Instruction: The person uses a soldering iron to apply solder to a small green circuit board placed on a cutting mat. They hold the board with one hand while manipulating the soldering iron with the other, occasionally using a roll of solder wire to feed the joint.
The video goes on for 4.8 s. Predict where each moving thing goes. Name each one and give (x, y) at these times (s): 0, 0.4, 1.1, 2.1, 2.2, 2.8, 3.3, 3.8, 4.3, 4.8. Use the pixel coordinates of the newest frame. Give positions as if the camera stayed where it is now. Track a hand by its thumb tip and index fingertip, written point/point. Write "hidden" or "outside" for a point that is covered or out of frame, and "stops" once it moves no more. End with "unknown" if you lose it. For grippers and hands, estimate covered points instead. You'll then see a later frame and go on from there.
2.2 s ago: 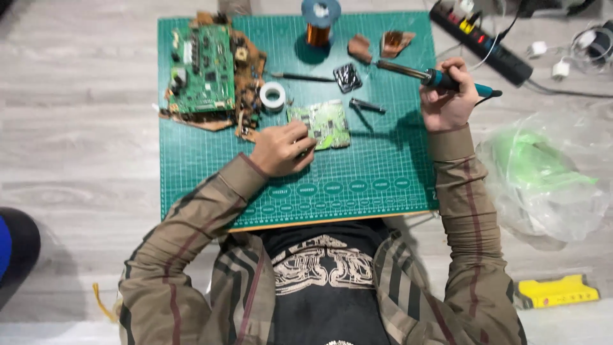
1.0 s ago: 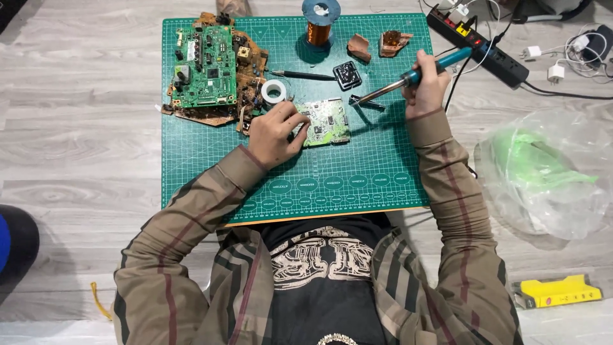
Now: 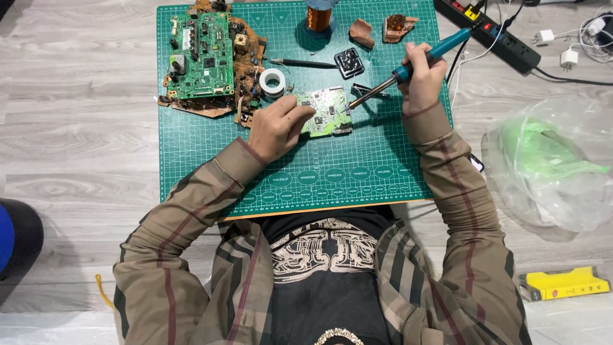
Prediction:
left hand: (312, 112)/(310, 111) (304, 110)/(310, 106) (304, 120)/(311, 113) stops

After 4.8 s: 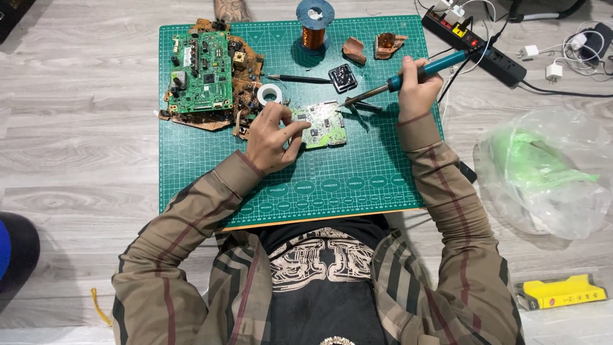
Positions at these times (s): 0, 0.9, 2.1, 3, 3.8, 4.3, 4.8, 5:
teal-handled soldering iron: (396, 82) (405, 71) (400, 74) (401, 75) (402, 86) (388, 97) (378, 102) (377, 102)
left hand: (298, 133)/(306, 124) (298, 132)/(302, 127) (302, 145)/(297, 140) (275, 109)/(272, 98) (303, 120)/(304, 123) (307, 125)/(311, 131) stops
right hand: (408, 57)/(405, 73) (421, 54)/(416, 68) (421, 53)/(410, 69) (422, 55)/(411, 71) (418, 56)/(413, 73) (398, 67)/(399, 77) (383, 73)/(384, 89) (382, 73)/(383, 89)

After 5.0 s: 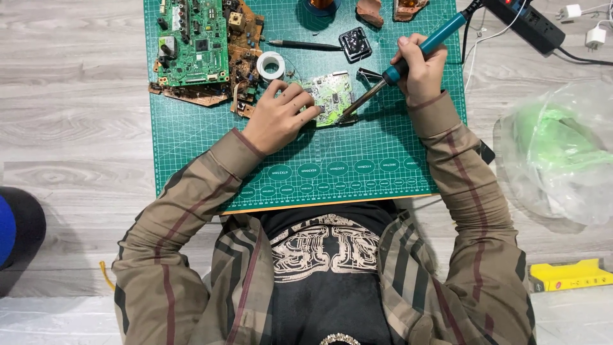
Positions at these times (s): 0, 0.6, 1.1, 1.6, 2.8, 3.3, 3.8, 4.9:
left hand: (312, 101)/(315, 109) (312, 102)/(317, 109) (311, 102)/(316, 110) (311, 102)/(316, 110) (299, 84)/(303, 88) (291, 86)/(290, 82) (290, 82)/(286, 81) (319, 123)/(316, 128)

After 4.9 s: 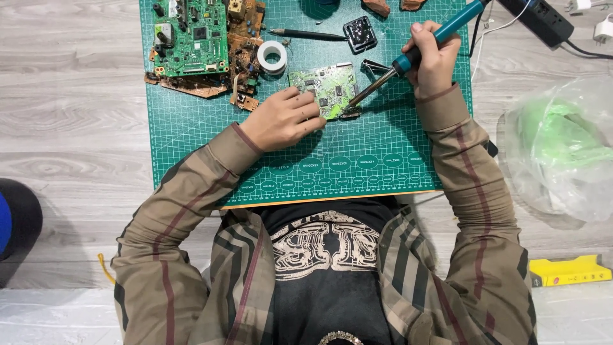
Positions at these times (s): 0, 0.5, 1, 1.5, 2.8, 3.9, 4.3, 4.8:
left hand: (321, 116)/(318, 122) (311, 100)/(309, 105) (319, 102)/(317, 101) (320, 105)/(318, 102) (326, 112)/(324, 108) stops

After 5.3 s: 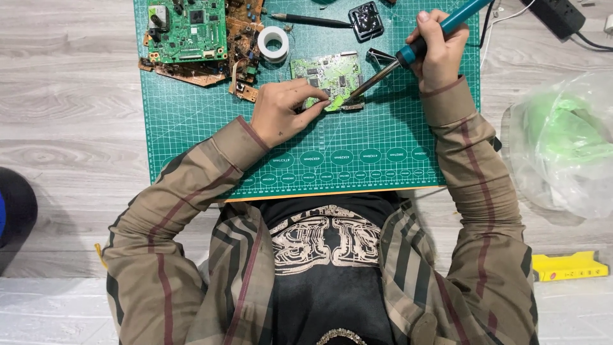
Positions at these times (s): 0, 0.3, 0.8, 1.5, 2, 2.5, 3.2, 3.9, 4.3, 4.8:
teal-handled soldering iron: (407, 56) (410, 56) (411, 53) (417, 46) (435, 32) (433, 33) stops
left hand: (329, 102)/(325, 99) (327, 101)/(323, 90) (292, 98)/(293, 91) (285, 89)/(287, 81) (313, 96)/(314, 86) (314, 98)/(320, 94) (311, 90)/(320, 83) (310, 112)/(330, 86) (319, 91)/(332, 86) (308, 85)/(329, 91)
right hand: (421, 15)/(420, 34) (426, 13)/(421, 37) (427, 10)/(423, 38) (435, 6)/(433, 25) outside/(451, 20) outside/(449, 20) outside/(450, 19) stops

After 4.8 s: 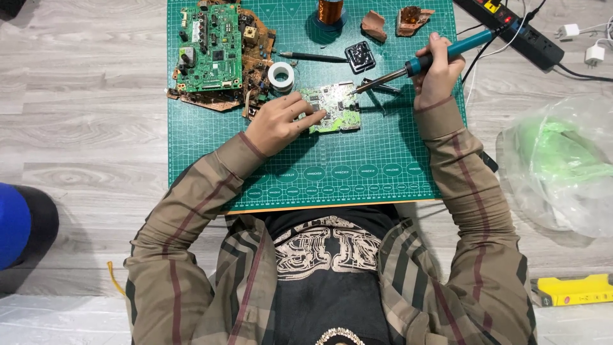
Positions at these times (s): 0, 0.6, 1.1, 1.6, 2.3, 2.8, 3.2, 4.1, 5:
teal-handled soldering iron: (414, 66) (394, 82) stops
left hand: (309, 108)/(327, 112) (321, 120)/(317, 118) (319, 119)/(315, 116) (320, 119)/(315, 116) (323, 124)/(321, 122) (324, 126)/(328, 124) (325, 125)/(325, 124) stops
right hand: (435, 35)/(428, 54) (401, 48)/(404, 68) (395, 50)/(397, 71) (396, 50)/(399, 71) (396, 51)/(400, 71) (396, 50)/(398, 72) (397, 50)/(399, 73) (401, 48)/(404, 68) (397, 50)/(399, 73)

